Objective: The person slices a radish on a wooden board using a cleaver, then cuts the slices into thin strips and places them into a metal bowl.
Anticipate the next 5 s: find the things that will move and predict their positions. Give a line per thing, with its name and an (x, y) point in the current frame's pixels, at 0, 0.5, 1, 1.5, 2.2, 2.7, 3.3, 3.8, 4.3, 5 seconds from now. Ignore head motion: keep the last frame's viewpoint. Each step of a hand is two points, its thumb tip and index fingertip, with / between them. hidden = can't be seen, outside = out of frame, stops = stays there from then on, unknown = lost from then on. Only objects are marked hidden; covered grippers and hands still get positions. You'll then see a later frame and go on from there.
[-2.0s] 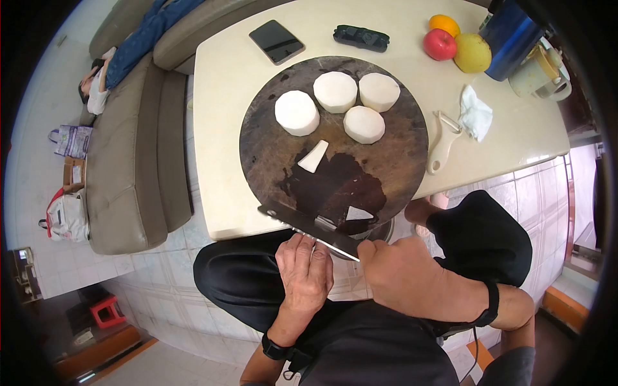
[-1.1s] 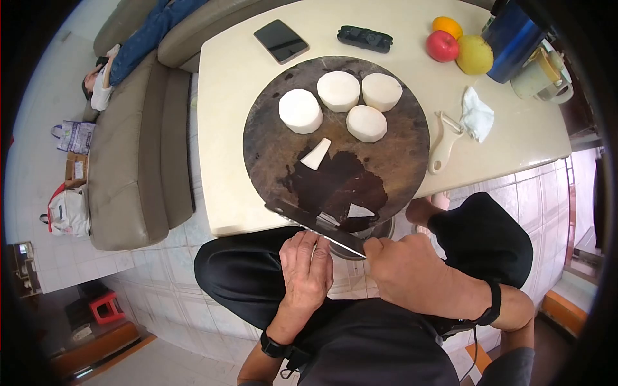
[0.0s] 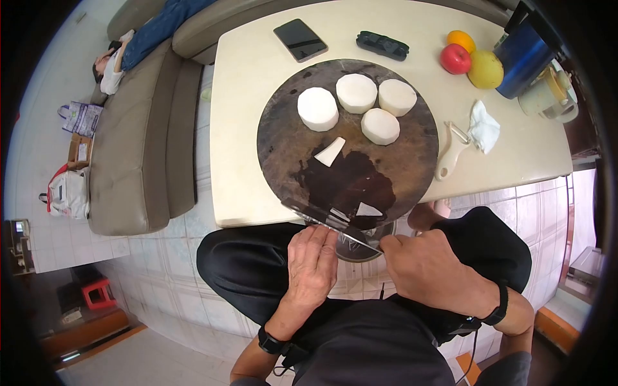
steel cleaver: (333, 226) (329, 230) (336, 227) (335, 229) (338, 228) (331, 229) (357, 204) (363, 209) (392, 186) (403, 186)
right hand: (398, 264)/(397, 254) (396, 264)/(395, 253) (399, 262)/(398, 252) (406, 259)/(405, 248) (408, 254)/(405, 244) (401, 255)/(395, 244) (400, 246)/(404, 248) (401, 261)/(413, 275) (420, 241)/(430, 259) (430, 244)/(433, 257)

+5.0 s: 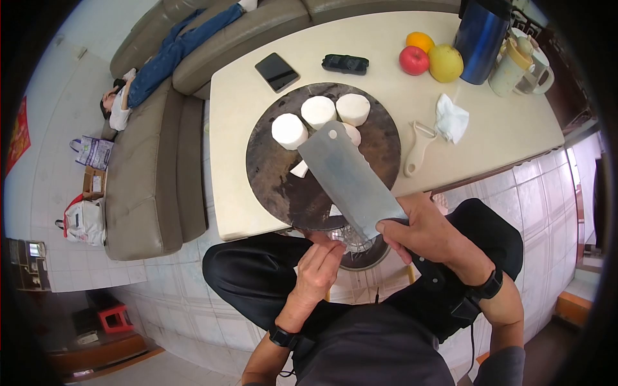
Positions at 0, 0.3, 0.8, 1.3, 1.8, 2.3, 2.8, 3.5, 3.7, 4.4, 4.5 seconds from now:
steel cleaver: (351, 180) (356, 178) (362, 175) (360, 179) (321, 220) (320, 226) (305, 217) (305, 219) (309, 223) (307, 220) (309, 226)
left hand: (338, 257)/(341, 248) (346, 252)/(343, 248) (339, 235)/(340, 223) (327, 230)/(339, 209) (315, 244)/(317, 229) (317, 247)/(319, 234) stops
right hand: (384, 228)/(392, 241) (389, 226)/(395, 239) (393, 223)/(396, 230) (392, 227)/(396, 220) (384, 252)/(385, 245) (384, 251)/(381, 242) (369, 247)/(364, 232) (367, 244)/(364, 232) (373, 247)/(368, 236) (371, 243)/(366, 233) (375, 247)/(370, 236)

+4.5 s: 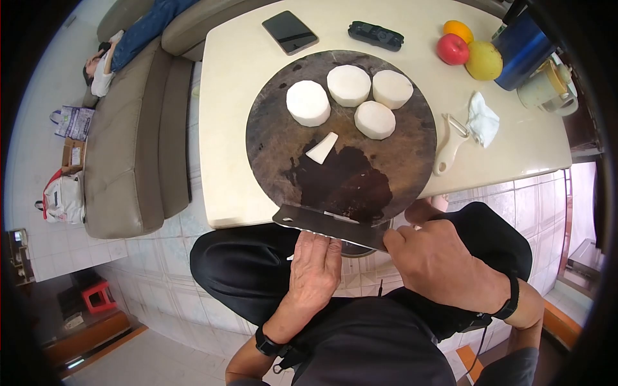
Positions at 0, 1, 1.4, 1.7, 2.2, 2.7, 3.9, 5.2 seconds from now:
steel cleaver: (330, 227) (323, 228) (332, 223) (336, 225) (334, 216) (337, 225) (379, 180) (421, 155)
thin radish strips: (340, 216) (340, 216) (340, 216) (340, 216) (340, 216) (340, 216) (333, 230) (370, 237)
left hand: (335, 250)/(334, 232) (335, 252)/(334, 237) (333, 255)/(335, 230) (332, 256)/(335, 229) (332, 254)/(337, 227) (330, 252)/(336, 229) (323, 225)/(326, 208) (360, 243)/(364, 234)
right hand: (406, 259)/(404, 248) (401, 255)/(396, 245) (408, 250)/(403, 239) (417, 245)/(410, 236) (406, 238)/(404, 233) (410, 239)/(409, 234) (410, 245)/(423, 259) (437, 221)/(436, 230)

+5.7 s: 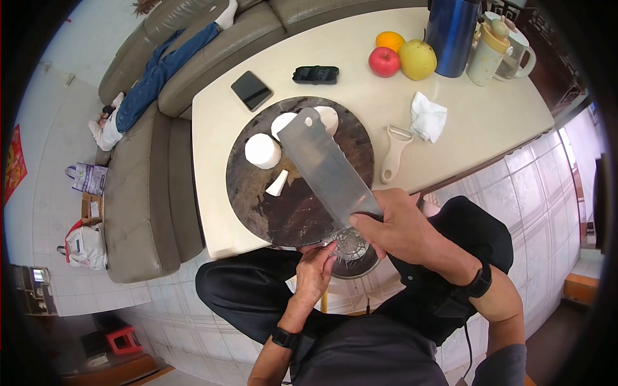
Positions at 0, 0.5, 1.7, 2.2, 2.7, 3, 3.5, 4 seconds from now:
steel cleaver: (328, 169) (332, 160) (300, 175) (285, 166) (285, 178) (286, 214) (296, 232) (294, 227)
white radish wedge: (277, 183) (277, 183) (262, 211) (265, 224) (294, 223) (294, 223) (289, 240) (290, 241)
left hand: (334, 256)/(334, 246) (336, 264)/(337, 253) (245, 223)/(245, 198) (265, 225)/(258, 210) (298, 244)/(297, 229) (290, 234)/(280, 226) (291, 234)/(284, 228) (292, 235)/(284, 230)
right hand: (357, 220)/(363, 228) (359, 215)/(367, 224) (328, 222)/(334, 224) (311, 211)/(318, 208) (318, 215)/(328, 212) (334, 247)/(337, 238) (348, 254)/(352, 250) (353, 251)/(349, 239)

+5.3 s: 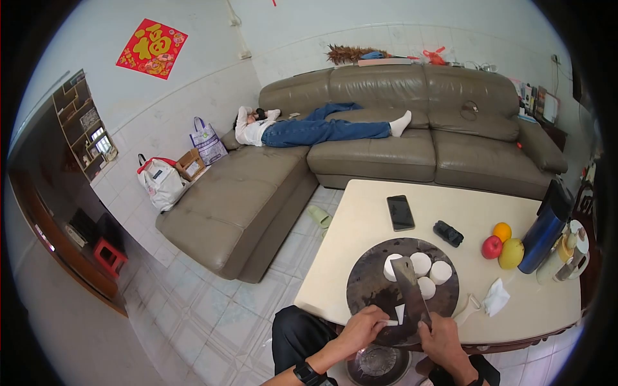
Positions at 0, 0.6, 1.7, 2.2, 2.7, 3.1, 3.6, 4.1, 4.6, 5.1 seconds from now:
steel cleaver: (410, 292) (407, 309) (400, 318) (387, 326) (385, 329) (380, 322) (382, 322) (384, 327) (378, 316) (382, 327)
white radish wedge: (389, 322) (379, 322) (380, 326) hidden hidden hidden hidden hidden (376, 330) hidden
left hand: (386, 325)/(389, 317) (379, 328)/(381, 315) (376, 330)/(376, 319) (370, 338)/(376, 332) (365, 338)/(369, 334) (367, 338)/(372, 332) (370, 337)/(376, 331) (368, 337)/(374, 330) (374, 337)/(380, 330) (369, 338)/(374, 333)
right hand: (420, 326)/(428, 327) (416, 341)/(424, 342) (415, 346)/(422, 347) (414, 361)/(417, 353) (413, 359)/(419, 354) (405, 357)/(410, 346) (406, 360)/(411, 352) (411, 359)/(414, 354) (400, 351)/(405, 345) (408, 363)/(412, 356)

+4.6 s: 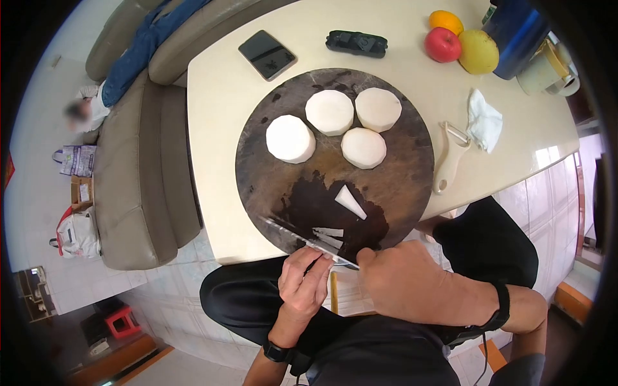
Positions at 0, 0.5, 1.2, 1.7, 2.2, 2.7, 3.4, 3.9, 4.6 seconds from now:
steel cleaver: (309, 241) (324, 260) (294, 248) (303, 212) (312, 172) (299, 177) (293, 180) (293, 179) (337, 188)
left hand: (329, 262)/(328, 256) (323, 264)/(323, 260) (326, 264)/(323, 259) (294, 254)/(286, 241) (289, 186)/(303, 167) (292, 185)/(307, 170) (285, 191)/(294, 174) (288, 192)/(297, 174) (297, 226)/(299, 206)
right hand: (376, 281)/(378, 271) (397, 300)/(398, 291) (360, 288)/(362, 282) (365, 266)/(383, 274) (358, 236)/(357, 237) (336, 235)/(343, 240) (327, 238)/(326, 228) (329, 239)/(327, 228) (388, 246)/(392, 254)

